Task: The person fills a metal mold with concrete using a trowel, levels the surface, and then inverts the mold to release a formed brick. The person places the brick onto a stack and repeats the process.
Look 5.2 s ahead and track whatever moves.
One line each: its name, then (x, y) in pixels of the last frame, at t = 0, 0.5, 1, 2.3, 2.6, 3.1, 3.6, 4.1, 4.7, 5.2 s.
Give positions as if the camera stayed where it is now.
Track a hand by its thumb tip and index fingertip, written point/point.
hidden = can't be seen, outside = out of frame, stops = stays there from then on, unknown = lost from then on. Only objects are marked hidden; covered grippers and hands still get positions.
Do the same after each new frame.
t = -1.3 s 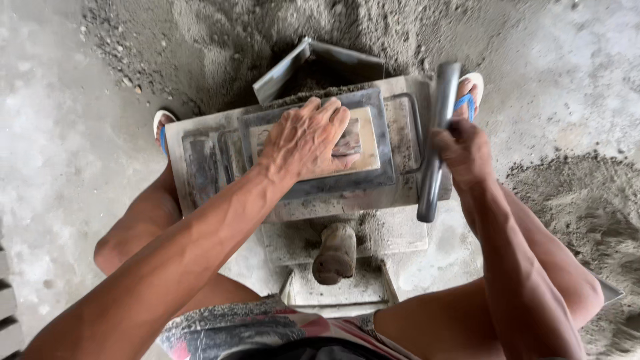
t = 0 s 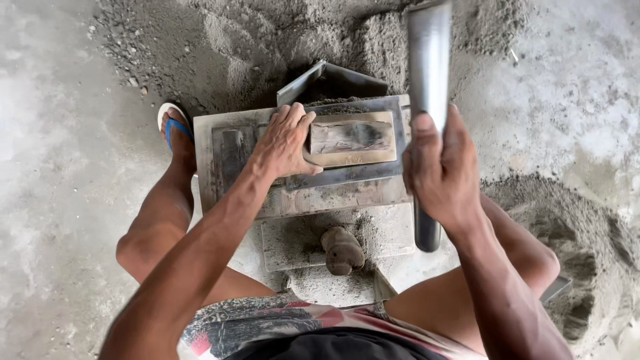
steel pipe: (428, 125) (403, 156) (412, 128) (417, 155) (405, 130) stops
wooden press block with handle: (348, 139) (346, 140) (350, 131) (360, 139) (329, 126) (77, 301) (67, 330) hidden hidden hidden
flat metal scoop trowel: (556, 288) (556, 288) (556, 288) (556, 288) (556, 288) (556, 288) (556, 288) (556, 288) (539, 274) (486, 284)
left hand: (320, 177)/(313, 120) (326, 174)/(314, 121) (327, 175)/(314, 119) (374, 159)/(357, 130) (343, 141)/(328, 112) (138, 274)/(109, 262) (137, 186)/(127, 176) (332, 143)/(345, 118) (587, 204)/(584, 189) (617, 253)/(586, 243)
right hand: (425, 120)/(407, 131) (400, 132)/(390, 163) (404, 138)/(393, 142) (440, 171)/(440, 180) (385, 146)/(375, 107) (121, 273)/(95, 266) (133, 205)/(114, 196) (356, 126)/(370, 99) (566, 226)/(574, 228) (514, 293)/(511, 295)

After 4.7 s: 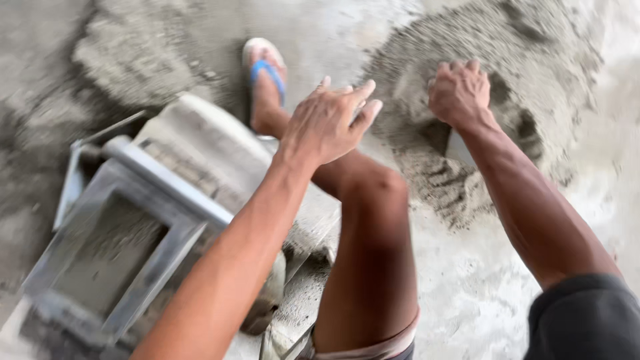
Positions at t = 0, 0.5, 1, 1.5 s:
flat metal scoop trowel: (460, 146) (443, 174) (418, 157) (470, 78)
left hand: (375, 116)/(372, 90) (487, 94)/(461, 98) (468, 81)/(450, 88) (390, 68)/(381, 59)
right hand: (432, 96)/(443, 89) (451, 185)/(450, 187) (416, 156)/(414, 159) (458, 105)/(474, 114)

